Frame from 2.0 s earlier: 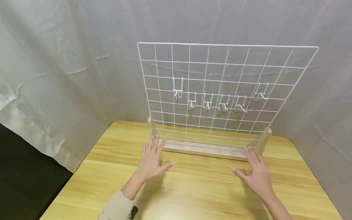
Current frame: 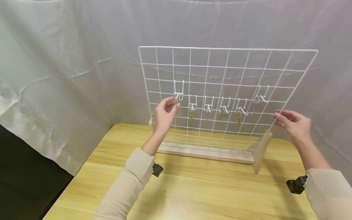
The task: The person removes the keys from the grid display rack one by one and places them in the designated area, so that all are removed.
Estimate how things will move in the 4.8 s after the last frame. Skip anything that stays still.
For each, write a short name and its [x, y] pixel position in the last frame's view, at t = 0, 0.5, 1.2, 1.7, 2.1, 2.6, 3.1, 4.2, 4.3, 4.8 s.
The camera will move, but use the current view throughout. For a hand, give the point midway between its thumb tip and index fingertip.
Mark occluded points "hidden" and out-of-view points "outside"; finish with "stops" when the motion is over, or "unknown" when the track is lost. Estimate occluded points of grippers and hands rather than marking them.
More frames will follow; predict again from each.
silver key with ring: [178, 102] [178, 102] [176, 104] [174, 104] [172, 103] [169, 108] [170, 128] [175, 160] [175, 161] [173, 173]
left hand: [178, 101] [179, 102] [176, 104] [174, 104] [171, 103] [170, 105] [170, 124] [174, 157] [174, 160] [171, 170]

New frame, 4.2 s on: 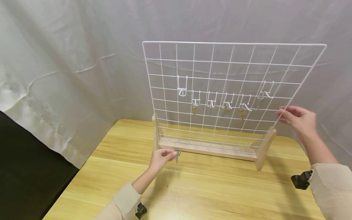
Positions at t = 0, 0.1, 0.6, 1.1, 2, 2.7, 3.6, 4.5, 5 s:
silver key with ring: [178, 155] [178, 157] [175, 169] [174, 170] [172, 174] stops
left hand: [177, 153] [177, 155] [174, 166] [173, 167] [171, 174] [170, 175] [174, 145] [190, 114] [196, 110]

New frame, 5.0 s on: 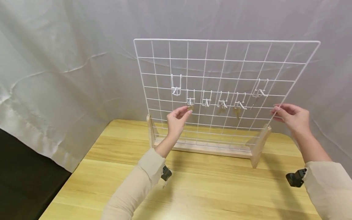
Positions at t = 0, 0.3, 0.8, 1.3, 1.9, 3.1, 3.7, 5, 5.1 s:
silver key with ring: [190, 108] [190, 108] [190, 110] [188, 113] [187, 116] [184, 149] [183, 167] [182, 177] [182, 178]
left hand: [191, 110] [190, 110] [191, 112] [188, 115] [186, 115] [185, 149] [184, 167] [182, 180] [182, 180]

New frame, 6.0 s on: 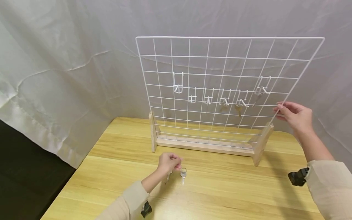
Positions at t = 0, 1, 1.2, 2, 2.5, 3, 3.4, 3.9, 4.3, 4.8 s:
silver key with ring: [208, 107] [208, 107] [208, 107] [207, 106] [208, 106] [208, 112] [208, 113] [209, 115] [211, 124] [210, 136]
left hand: [182, 160] [200, 120] [204, 114] [209, 106] [209, 106] [209, 110] [208, 112] [210, 114] [212, 123] [209, 134]

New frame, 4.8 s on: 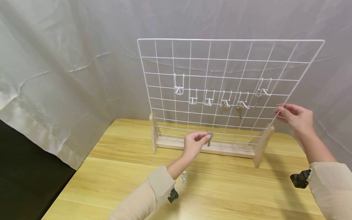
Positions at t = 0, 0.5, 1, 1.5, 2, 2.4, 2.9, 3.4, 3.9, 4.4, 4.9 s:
silver key with ring: [210, 137] [207, 150] [204, 160] [203, 171] [202, 176] [201, 178] stops
left hand: [210, 136] [207, 149] [205, 160] [203, 169] [202, 174] [201, 177] [200, 180] [199, 173] [207, 143] [217, 121] [222, 111]

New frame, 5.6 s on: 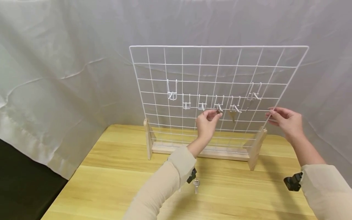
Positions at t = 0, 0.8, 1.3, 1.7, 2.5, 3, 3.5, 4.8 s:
silver key with ring: [219, 112] [222, 116] [223, 120] [226, 126] [214, 165] [211, 179] [212, 183] [211, 185]
left hand: [220, 113] [222, 116] [223, 118] [225, 124] [214, 163] [210, 176] [212, 180] [210, 187]

